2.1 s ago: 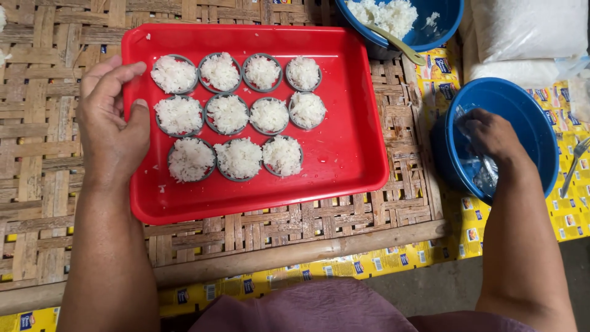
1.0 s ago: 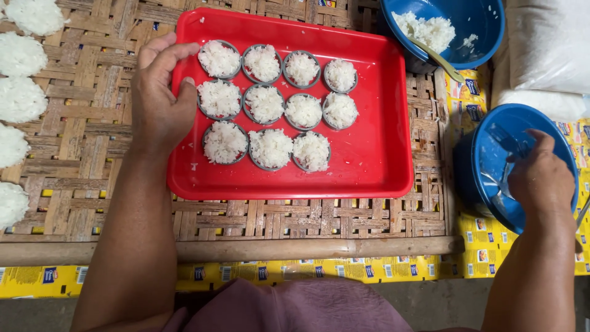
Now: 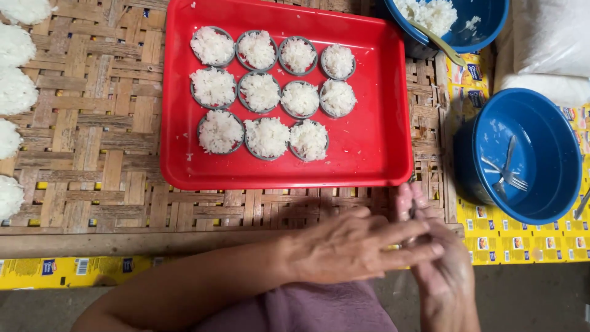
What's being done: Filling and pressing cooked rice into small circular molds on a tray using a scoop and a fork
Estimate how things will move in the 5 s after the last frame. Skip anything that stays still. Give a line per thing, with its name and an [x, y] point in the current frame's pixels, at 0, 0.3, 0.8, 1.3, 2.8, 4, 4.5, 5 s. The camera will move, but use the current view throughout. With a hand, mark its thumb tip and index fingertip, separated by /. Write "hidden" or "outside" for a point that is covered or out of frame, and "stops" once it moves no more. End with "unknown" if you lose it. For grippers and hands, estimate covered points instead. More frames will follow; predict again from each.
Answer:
plain metal fork: [411, 231] [402, 257] [353, 177] [367, 182] [319, 16] [326, 7] [321, 5] hidden
metal fork with ornate handle: [585, 200] [585, 200] [585, 200] hidden [491, 79] [414, 70] [418, 68] [411, 66]
left hand: [386, 255]/[437, 248] [408, 261]/[426, 265] [372, 180]/[375, 176] [369, 192]/[383, 181] outside [324, 8]/outside stops
right hand: [423, 216]/[413, 188] [411, 221]/[396, 192] [424, 207]/[413, 182] [376, 212]/[380, 205] [472, 64]/[487, 65] [415, 56]/[415, 50] [422, 51]/[423, 48] [413, 52]/[417, 47]

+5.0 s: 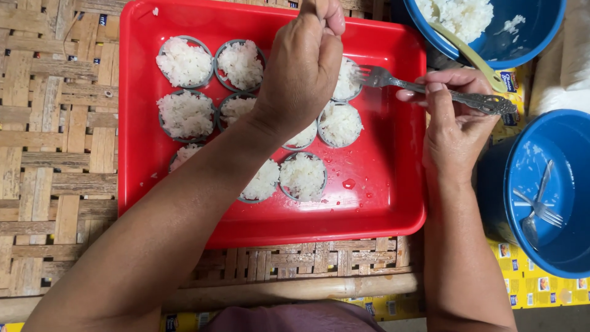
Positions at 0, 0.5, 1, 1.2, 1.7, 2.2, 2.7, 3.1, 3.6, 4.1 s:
metal fork with ornate handle: [430, 90] [423, 84] [429, 81] [428, 89] [426, 92] [421, 92] [418, 90] [432, 89] [435, 85] [450, 95]
left hand: [329, 37]/[339, 28] [327, 36]/[336, 26] [326, 28]/[336, 19] [319, 20]/[331, 15] [324, 37]/[333, 22] [325, 39]/[333, 26] [326, 36]/[335, 24] [331, 42]/[338, 30] [327, 18]/[341, 14] [317, 49]/[319, 58]
right hand: [434, 84]/[439, 77] [429, 78]/[431, 73] [439, 74]/[444, 68] [435, 81]/[439, 74] [434, 85]/[446, 78] [426, 85]/[433, 80] [424, 84]/[429, 80] [442, 82]/[449, 76] [447, 74]/[470, 60] [462, 76]/[479, 68]

